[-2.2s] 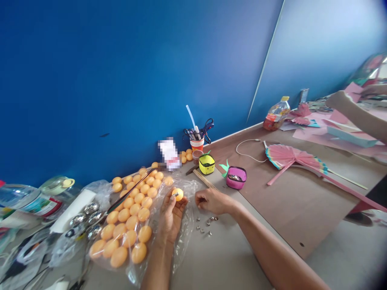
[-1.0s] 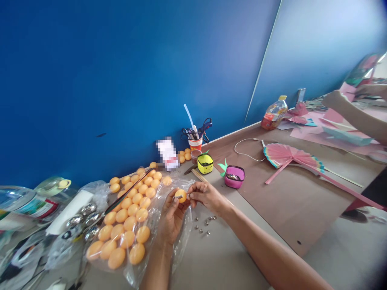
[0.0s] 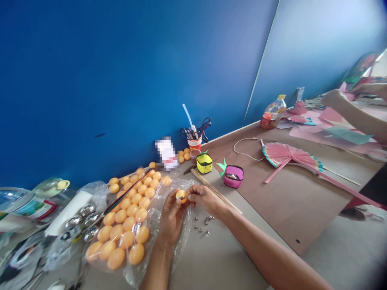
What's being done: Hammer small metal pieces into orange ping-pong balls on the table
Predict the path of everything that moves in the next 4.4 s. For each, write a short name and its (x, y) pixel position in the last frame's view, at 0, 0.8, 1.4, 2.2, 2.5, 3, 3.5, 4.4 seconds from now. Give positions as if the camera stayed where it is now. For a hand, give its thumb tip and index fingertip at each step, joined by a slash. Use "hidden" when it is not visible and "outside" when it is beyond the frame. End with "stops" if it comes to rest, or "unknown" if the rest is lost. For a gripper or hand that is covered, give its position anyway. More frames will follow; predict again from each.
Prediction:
right hand: (185, 198)/(188, 199) (184, 197)/(187, 198) (193, 194)/(194, 193) (197, 199)/(193, 200) (188, 197)/(189, 197) (185, 199)/(186, 199) (188, 200)/(186, 200) (190, 199)/(191, 197)

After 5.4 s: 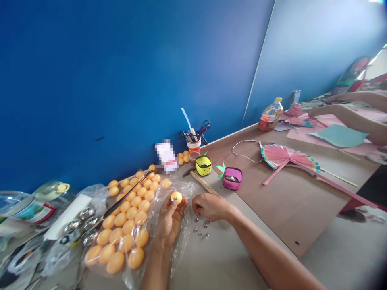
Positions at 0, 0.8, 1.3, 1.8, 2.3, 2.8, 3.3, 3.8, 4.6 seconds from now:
small silver metal piece: (197, 219) (193, 205) (189, 198) hidden hidden hidden hidden hidden hidden
right hand: (201, 213)/(197, 216) (199, 211)/(196, 213) (188, 199)/(191, 199) (186, 201)/(188, 201) (184, 202)/(187, 202) (188, 203)/(188, 203) (188, 202)/(189, 202) (186, 198)/(190, 198) (199, 227)/(198, 232)

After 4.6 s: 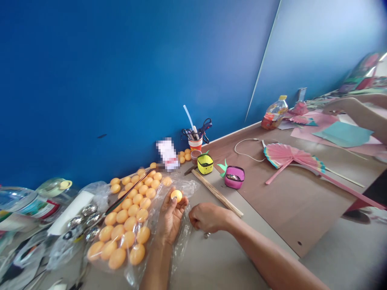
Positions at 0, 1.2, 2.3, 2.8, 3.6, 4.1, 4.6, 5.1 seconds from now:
small silver metal piece: (207, 223) (207, 223) (207, 223) (207, 223) (207, 223) (207, 223) (204, 222) (197, 212)
left hand: (177, 197)/(174, 188) (183, 199)/(180, 191) (184, 201)/(180, 191) unknown
right hand: (200, 225)/(199, 230) (186, 201)/(188, 199) (187, 202)/(187, 200) (187, 201)/(188, 199) (205, 210)/(201, 208) (210, 224)/(203, 221) (210, 225)/(202, 225) (208, 224)/(203, 227)

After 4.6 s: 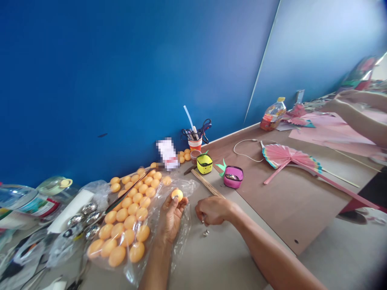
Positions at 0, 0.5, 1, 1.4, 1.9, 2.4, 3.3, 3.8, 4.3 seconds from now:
small silver metal piece: (203, 221) (197, 210) (190, 199) (187, 196) hidden hidden hidden hidden hidden
right hand: (209, 224)/(201, 223) (207, 222)/(202, 226) (192, 199)/(193, 199) (187, 196)/(188, 195) (185, 200)/(186, 199) (185, 201)/(186, 200) (187, 200)/(187, 200) (188, 200)/(189, 199) (191, 202)/(191, 201)

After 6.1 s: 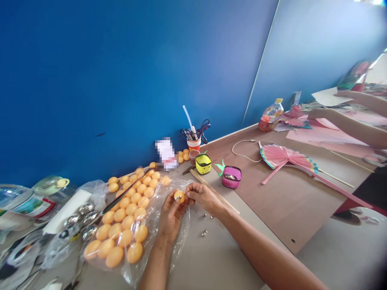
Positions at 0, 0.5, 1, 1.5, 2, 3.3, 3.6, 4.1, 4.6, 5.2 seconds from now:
small silver metal piece: (205, 215) (205, 215) (205, 215) (205, 215) (205, 215) hidden (190, 217) (187, 200) hidden hidden
right hand: (184, 195)/(187, 195) (184, 197)/(186, 197) (185, 199)/(186, 199) (187, 199)/(186, 198) (185, 196)/(189, 196) (201, 211)/(195, 212) (195, 220)/(192, 221) (189, 203)/(189, 203) (184, 200)/(186, 200) (186, 201)/(188, 201)

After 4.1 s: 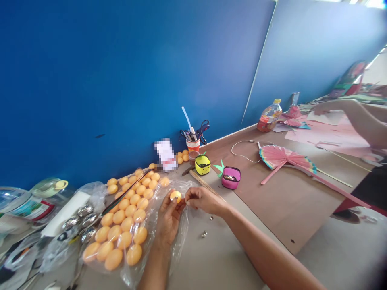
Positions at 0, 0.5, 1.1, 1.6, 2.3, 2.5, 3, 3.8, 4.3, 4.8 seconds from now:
small silver metal piece: (204, 234) (204, 234) (204, 234) (204, 234) (204, 234) (204, 234) (197, 221) (185, 200) hidden hidden
right hand: (188, 204)/(188, 204) (183, 201)/(185, 201) (185, 202)/(187, 202) (185, 201)/(187, 200) (199, 217)/(196, 216) (207, 236)/(200, 230) (207, 231)/(202, 235) (187, 199)/(183, 198) (181, 200)/(184, 200) (183, 200)/(184, 200)

